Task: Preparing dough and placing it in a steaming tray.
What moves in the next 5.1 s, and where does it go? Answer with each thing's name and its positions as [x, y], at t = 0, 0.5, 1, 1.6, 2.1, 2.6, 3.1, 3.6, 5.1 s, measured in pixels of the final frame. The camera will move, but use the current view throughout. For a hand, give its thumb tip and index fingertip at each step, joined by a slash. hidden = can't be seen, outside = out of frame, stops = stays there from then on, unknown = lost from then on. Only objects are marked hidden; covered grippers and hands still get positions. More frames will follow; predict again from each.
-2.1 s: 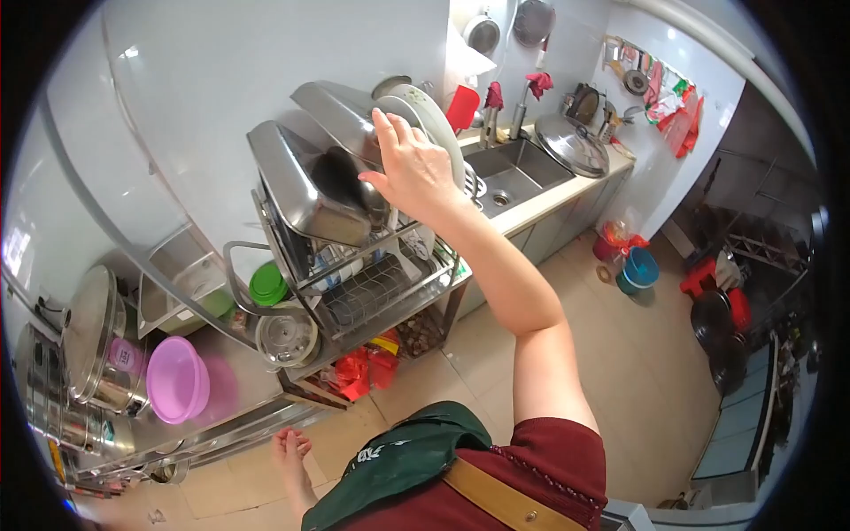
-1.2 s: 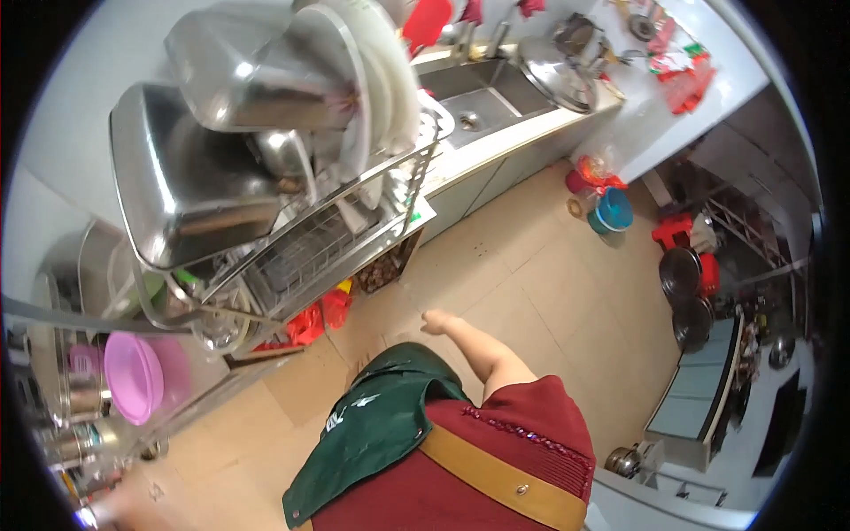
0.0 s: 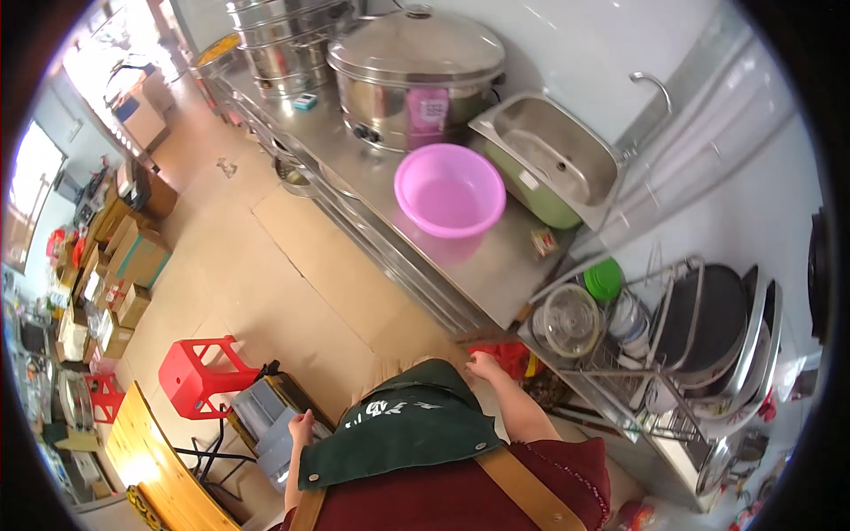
left hand: [308, 413]/[310, 417] [314, 428]/[316, 428] [322, 427]/[337, 434] [220, 352]/[230, 358] [282, 378]/[283, 389] [210, 344]/[221, 355] [133, 297]/[138, 303] [138, 297]/[144, 303] [108, 253]/[110, 253]
right hand: [465, 365]/[470, 356] [371, 280]/[374, 283] [309, 252]/[323, 252] [298, 235]/[305, 236] [263, 232]/[270, 232] [209, 202]/[213, 199] [173, 205]/[178, 203] [176, 191]/[181, 189] [123, 208]/[123, 211]

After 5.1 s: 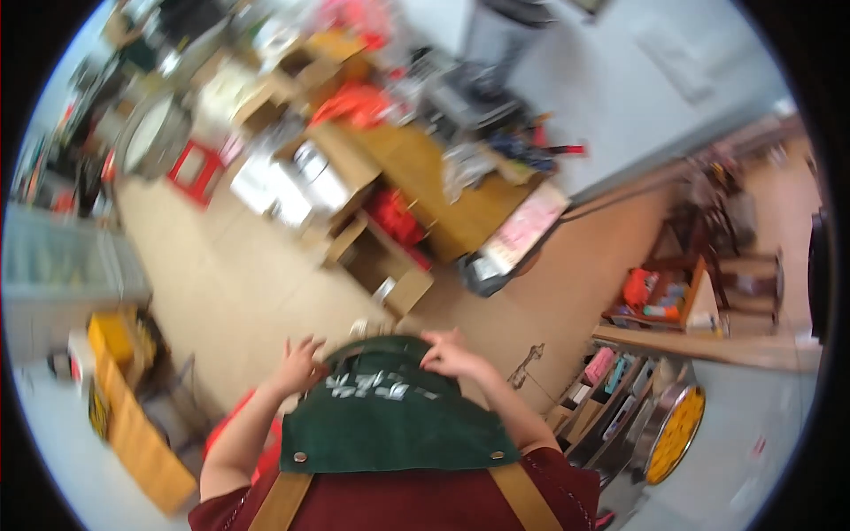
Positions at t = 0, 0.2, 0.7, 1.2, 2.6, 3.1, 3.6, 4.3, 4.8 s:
crumpled white tissue: hidden hidden hidden hidden [346, 387] [305, 332] [171, 344] [85, 348] [41, 323]
left hand: [323, 373]/[327, 367] [336, 366]/[342, 355] [338, 362]/[339, 360] [331, 369]/[338, 357] [335, 390]/[344, 379] [277, 342]/[282, 336] [162, 363]/[163, 356] [88, 372]/[84, 370] unknown
right hand: [427, 369]/[424, 367] [425, 353]/[421, 351] [420, 350]/[417, 347] [410, 349]/[406, 345] [407, 363]/[402, 362] [323, 336]/[313, 319] [177, 320]/[178, 325] [86, 321]/[87, 327] unknown

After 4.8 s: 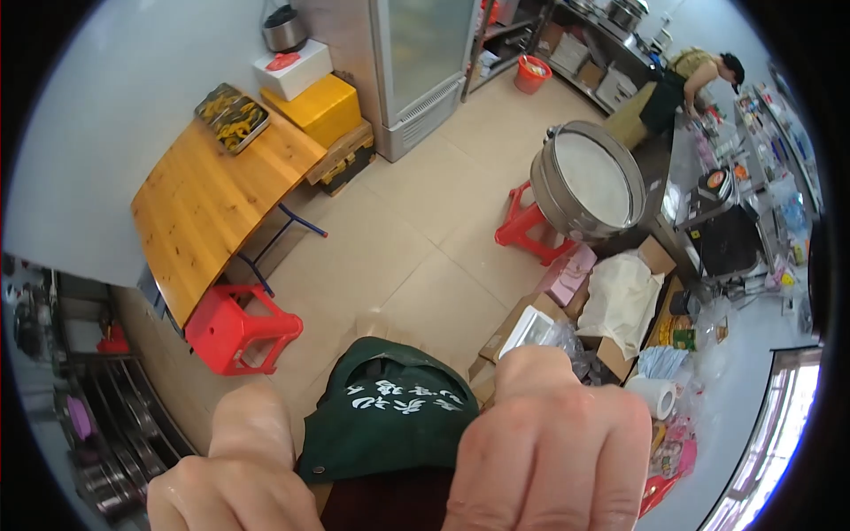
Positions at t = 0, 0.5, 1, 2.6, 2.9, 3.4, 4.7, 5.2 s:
crumpled white tissue: [327, 294] [386, 5] outside outside [561, 12] [549, 2] [587, 35] [582, 26]
right hand: outside [603, 98]/[614, 124] [590, 58]/[588, 65] [544, 1]/[555, 2] [571, 24]/[562, 24] [539, 8]/[545, 1] [586, 29]/[587, 35] [600, 30]/[590, 26]

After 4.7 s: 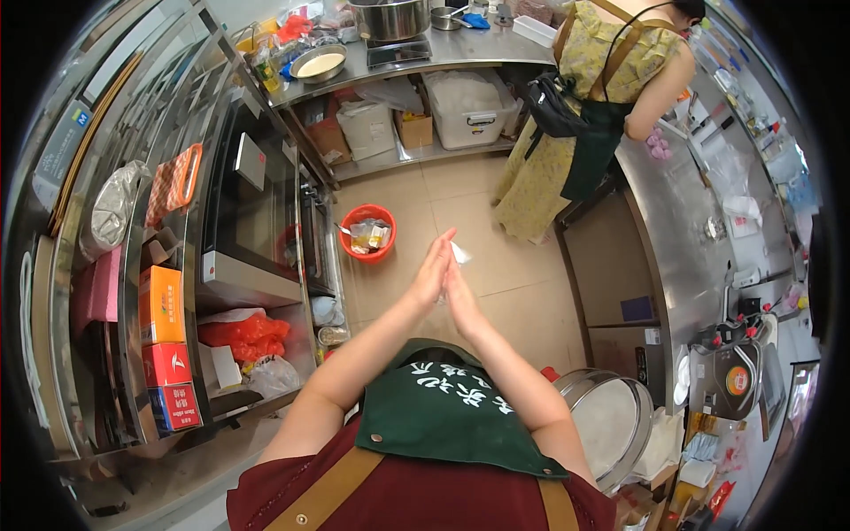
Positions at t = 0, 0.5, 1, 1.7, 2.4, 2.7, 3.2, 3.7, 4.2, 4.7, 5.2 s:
crumpled white tissue: [458, 254] [435, 254] [439, 237] [462, 312] [393, 260] [373, 323] [353, 221] hidden hidden hidden hidden
left hand: [442, 243]/[449, 235] [419, 211]/[452, 222] [435, 229]/[453, 206] [493, 288]/[499, 282] [387, 236]/[392, 234] [354, 291]/[367, 300] [334, 218]/[331, 232] [404, 296]/[397, 294] [435, 317]/[426, 319] [624, 355]/[622, 355] [657, 383]/[666, 383]
right hand: [455, 266]/[453, 243] [482, 229]/[444, 224] [466, 225]/[457, 221] [437, 256]/[438, 250] [469, 305]/[471, 283] [495, 393]/[501, 390] [493, 416]/[501, 415] [458, 454]/[449, 460] [434, 480]/[425, 482] [430, 453]/[422, 456] [425, 435]/[414, 434]

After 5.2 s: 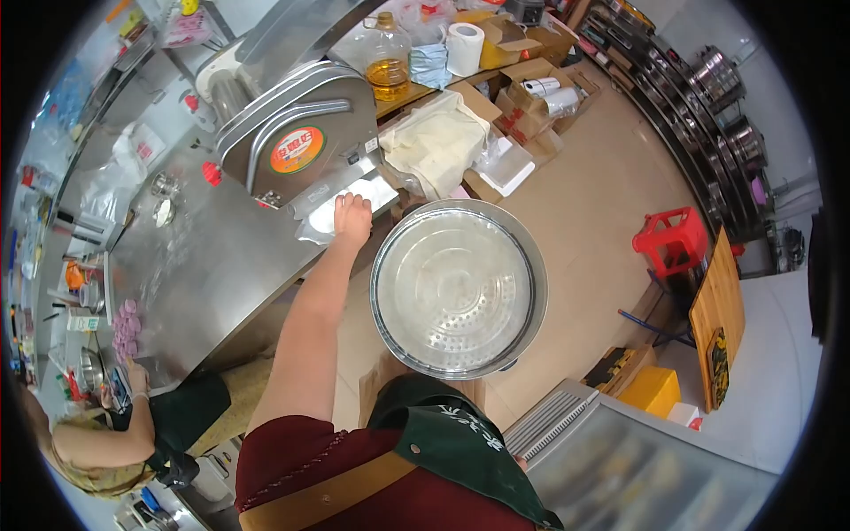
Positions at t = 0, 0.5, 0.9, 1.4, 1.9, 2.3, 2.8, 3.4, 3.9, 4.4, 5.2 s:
stack of round white paper liners: [371, 195] [371, 195] [371, 195] [371, 195] [371, 195] [363, 195] [404, 197] [560, 338] [541, 323] [522, 304] [533, 266]
left hand: [369, 223]/[365, 209] [367, 218]/[365, 212] [368, 218]/[362, 212] [372, 227]/[365, 184] [356, 225]/[363, 193] [355, 216]/[357, 197] [381, 208]/[378, 204] [528, 358]/[537, 344] [500, 340]/[493, 329] [493, 324]/[489, 325] [498, 287]/[498, 288]
right hand: [507, 456]/[510, 458] [501, 459]/[503, 459] [512, 440]/[514, 439] [506, 444]/[508, 444] [503, 436]/[507, 433] [502, 433]/[506, 431] [523, 414]/[527, 411] [553, 320]/[533, 334] [537, 320]/[530, 316] [519, 303]/[511, 301] [518, 267]/[509, 266]

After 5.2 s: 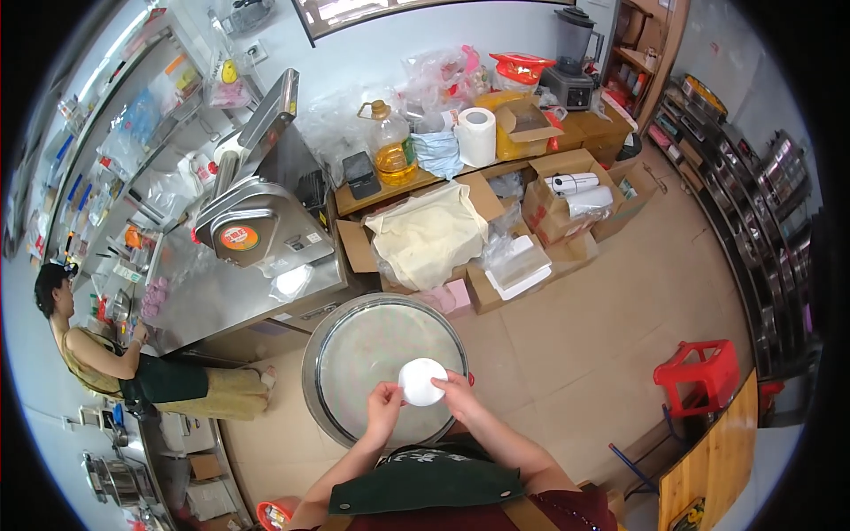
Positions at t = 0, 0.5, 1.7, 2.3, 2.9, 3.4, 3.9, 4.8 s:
stack of round white paper liners: [422, 382] [446, 374] [482, 391] [462, 382] [469, 379] [492, 393] [490, 396] [474, 388]
round white paper liner: hidden [413, 370] [405, 327] stops
round white paper liner: hidden hidden hidden hidden [450, 378] [429, 362] [432, 359] [430, 352]
left hand: [400, 388]/[401, 389] [393, 376]/[395, 377] [428, 364]/[429, 365] [441, 384]/[439, 383] [449, 381]/[448, 381] [416, 370]/[416, 368] [419, 365]/[417, 365] [454, 392]/[453, 392]
right hand: [432, 377]/[429, 373] [456, 370]/[452, 363] [495, 388]/[493, 384] [477, 378]/[474, 376] [483, 376]/[480, 374] [504, 389]/[502, 387] [503, 392]/[500, 390] [490, 386]/[486, 384]

